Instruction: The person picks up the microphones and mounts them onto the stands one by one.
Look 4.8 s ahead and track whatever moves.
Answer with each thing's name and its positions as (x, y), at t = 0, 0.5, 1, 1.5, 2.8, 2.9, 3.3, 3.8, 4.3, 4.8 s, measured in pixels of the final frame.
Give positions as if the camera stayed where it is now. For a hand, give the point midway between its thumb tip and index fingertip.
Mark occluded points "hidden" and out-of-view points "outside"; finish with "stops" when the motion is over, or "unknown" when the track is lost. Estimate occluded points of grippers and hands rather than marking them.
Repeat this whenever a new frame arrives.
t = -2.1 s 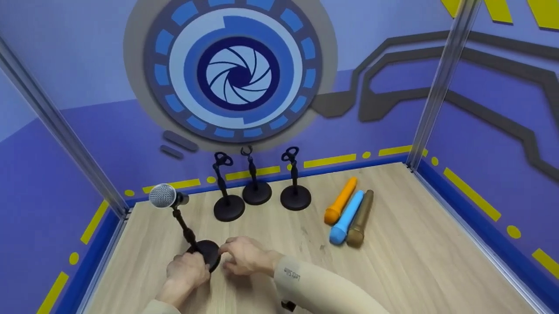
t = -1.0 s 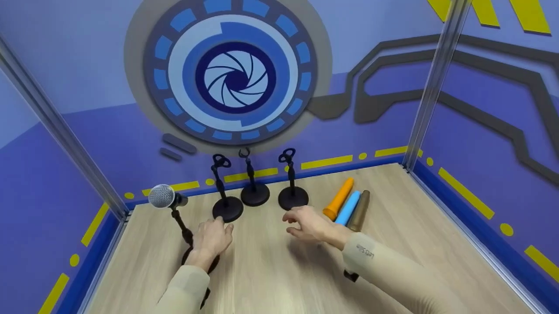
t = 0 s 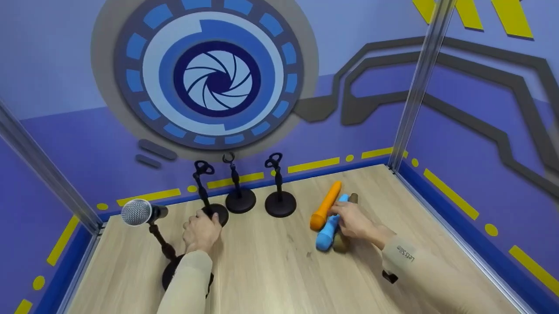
gold microphone: (345, 225) (344, 221) (343, 220) (346, 222) (336, 222) (333, 222) (320, 225) (306, 229) (298, 232) (293, 233)
black microphone stand: (206, 201) (206, 199) (205, 198) (206, 199) (210, 212) (211, 213) (214, 216) (221, 221) (227, 225) (235, 230)
left hand: (212, 217) (212, 208) (209, 203) (208, 204) (212, 215) (213, 216) (217, 219) (224, 224) (233, 229) (240, 236)
right hand: (337, 220) (344, 226) (346, 226) (348, 225) (335, 222) (332, 221) (319, 221) (309, 223) (300, 225) (296, 227)

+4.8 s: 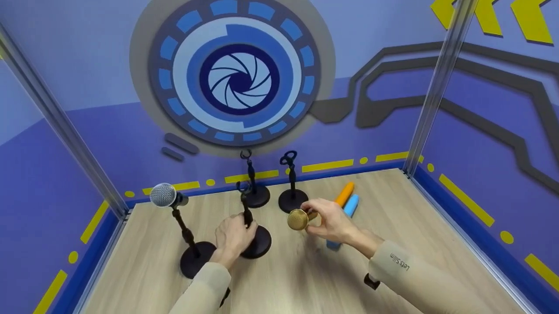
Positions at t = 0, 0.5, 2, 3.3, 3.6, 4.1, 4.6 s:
gold microphone: (303, 217) (302, 214) (289, 200) (279, 197) (271, 200) stops
black microphone stand: (249, 221) (253, 225) (275, 243) stops
left hand: (253, 228) (259, 227) (281, 249) stops
right hand: (307, 221) (303, 220) (285, 203) (274, 199) (273, 201) (271, 210) (268, 213)

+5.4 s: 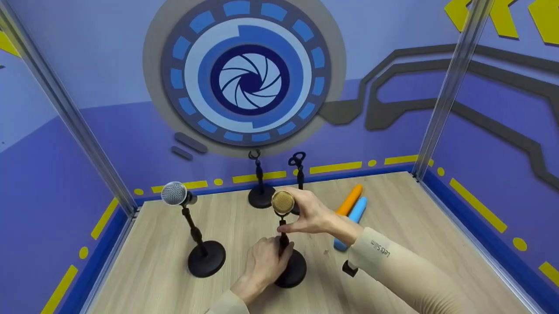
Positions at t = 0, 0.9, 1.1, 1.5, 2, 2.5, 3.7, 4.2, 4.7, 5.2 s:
right hand: (277, 216) (280, 222) (280, 222) (279, 222) (281, 219) (283, 215) (299, 237) (294, 262) stops

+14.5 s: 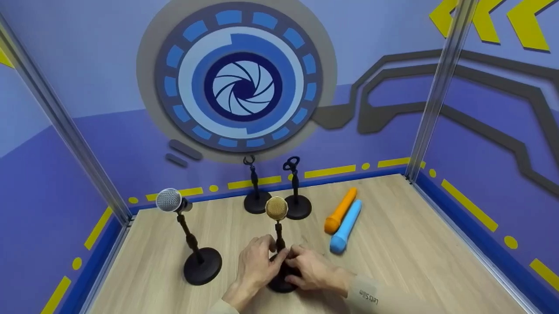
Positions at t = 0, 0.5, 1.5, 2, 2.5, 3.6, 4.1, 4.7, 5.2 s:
left hand: (283, 252) (284, 249) (284, 250) (282, 248) (281, 241) (284, 233) stops
right hand: (288, 273) (287, 273) (288, 273) (289, 269) (289, 255) (284, 251) stops

